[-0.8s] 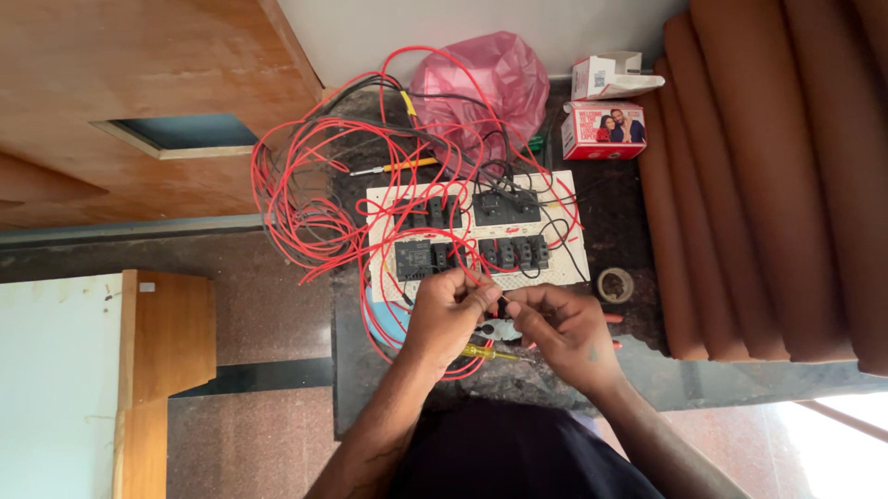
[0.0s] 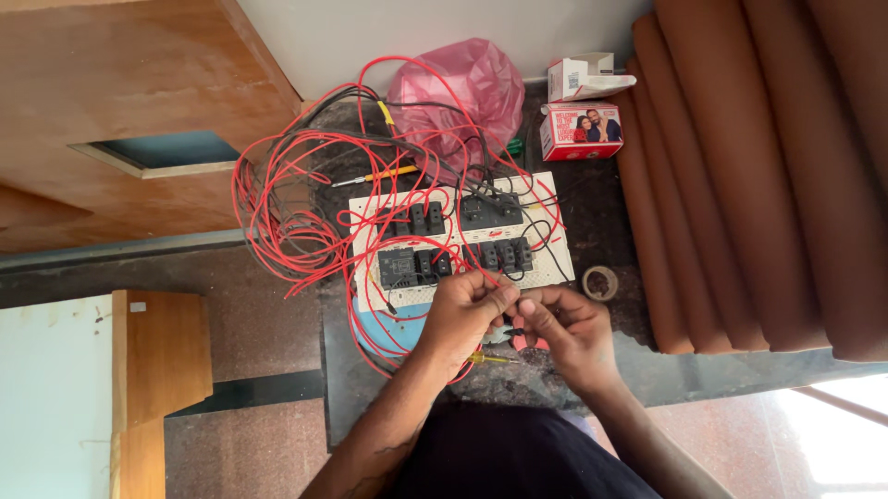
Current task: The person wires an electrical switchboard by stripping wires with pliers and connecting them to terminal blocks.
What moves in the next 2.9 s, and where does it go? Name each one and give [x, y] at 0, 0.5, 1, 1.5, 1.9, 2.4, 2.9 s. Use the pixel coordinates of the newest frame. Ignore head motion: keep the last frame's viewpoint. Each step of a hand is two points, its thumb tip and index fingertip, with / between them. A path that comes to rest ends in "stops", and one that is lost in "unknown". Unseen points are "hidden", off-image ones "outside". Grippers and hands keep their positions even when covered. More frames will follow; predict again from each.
yellow-handled tester screwdriver: [490, 359] [490, 359] [457, 359] [608, 243] [564, 236] [549, 241] hidden
red wire lead: [488, 276] [490, 264] [483, 258] [493, 255] stops
left hand: [515, 290]/[515, 294] [499, 263]/[499, 266] [485, 255]/[486, 258] [504, 261]/[504, 261] stops
right hand: [530, 304]/[518, 308] [520, 303]/[520, 292] [475, 365]/[472, 356] [582, 255]/[627, 196] [552, 242]/[570, 195] [531, 245]/[547, 242] [534, 256]/[537, 247]

